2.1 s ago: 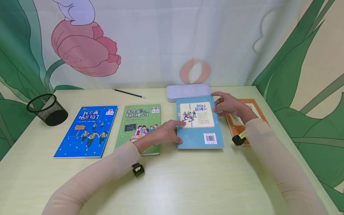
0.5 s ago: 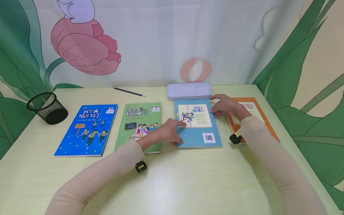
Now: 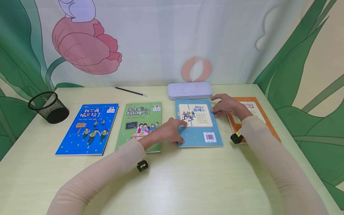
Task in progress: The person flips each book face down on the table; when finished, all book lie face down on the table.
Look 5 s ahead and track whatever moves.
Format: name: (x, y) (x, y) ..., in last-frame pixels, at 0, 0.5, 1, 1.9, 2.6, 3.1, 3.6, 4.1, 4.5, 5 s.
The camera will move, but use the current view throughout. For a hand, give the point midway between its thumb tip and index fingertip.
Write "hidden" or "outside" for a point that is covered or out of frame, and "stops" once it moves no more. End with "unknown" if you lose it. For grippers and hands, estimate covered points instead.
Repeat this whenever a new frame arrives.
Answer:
left hand: (184, 132) (183, 131) (173, 123) (145, 133) (144, 141) stops
right hand: (207, 106) (207, 104) (201, 98) (167, 99) (159, 101) (158, 100) (158, 101) (158, 104) stops

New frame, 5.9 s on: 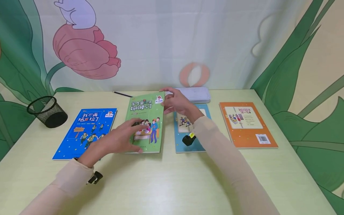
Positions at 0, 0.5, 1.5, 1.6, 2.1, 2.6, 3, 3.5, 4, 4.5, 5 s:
green book: (144, 122) (147, 113) (153, 103) (153, 103) (153, 105) (150, 104) (147, 101) (146, 96) (147, 94) (147, 96) (145, 97)
left hand: (149, 137) (155, 131) (154, 123) (153, 122) (149, 117) (142, 112) (138, 109) (136, 105) (135, 103) (134, 103) (131, 103)
right hand: (162, 98) (165, 91) (167, 85) (167, 84) (167, 84) (166, 78) (165, 76) (168, 83) (168, 86) (167, 88) (168, 90)

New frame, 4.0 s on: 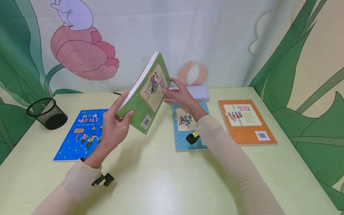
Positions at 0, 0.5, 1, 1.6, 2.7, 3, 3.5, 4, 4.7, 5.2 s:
green book: (145, 94) (145, 95) (144, 97) (143, 107) (142, 128) stops
left hand: (134, 102) (133, 103) (130, 103) (130, 112) (133, 135) (134, 134) (133, 134) (132, 136) (128, 132) (108, 128)
right hand: (166, 86) (165, 87) (167, 90) (167, 94) (160, 109) (160, 109) (160, 109) (160, 109) (158, 106) (143, 99)

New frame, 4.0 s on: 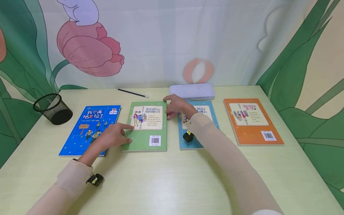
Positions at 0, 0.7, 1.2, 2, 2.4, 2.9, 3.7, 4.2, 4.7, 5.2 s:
left hand: (136, 133) (132, 129) (113, 125) (105, 139) unknown
right hand: (165, 106) (163, 103) (148, 97) (124, 104) (122, 105) (117, 107) (117, 104) (118, 101) (116, 106) (116, 107)

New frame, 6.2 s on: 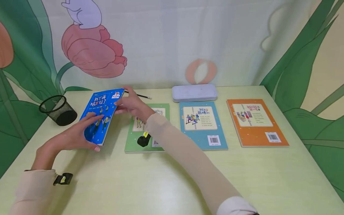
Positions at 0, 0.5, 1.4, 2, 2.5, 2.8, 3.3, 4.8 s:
dark blue book: (100, 115) (102, 105) (107, 98) (101, 97) (97, 96) (96, 94) (97, 95) (98, 108)
left hand: (109, 129) (110, 121) (102, 112) (94, 106) (86, 100) (83, 98) (83, 98) (86, 110)
right hand: (122, 96) (126, 87) (127, 83) (122, 77) (124, 78) (125, 82) (125, 86) (129, 96)

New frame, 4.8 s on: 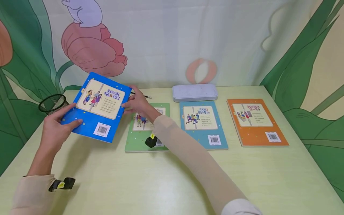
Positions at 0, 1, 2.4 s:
dark blue book: (98, 107) (100, 123) hidden
left hand: (86, 109) (90, 128) unknown
right hand: (129, 95) (128, 106) unknown

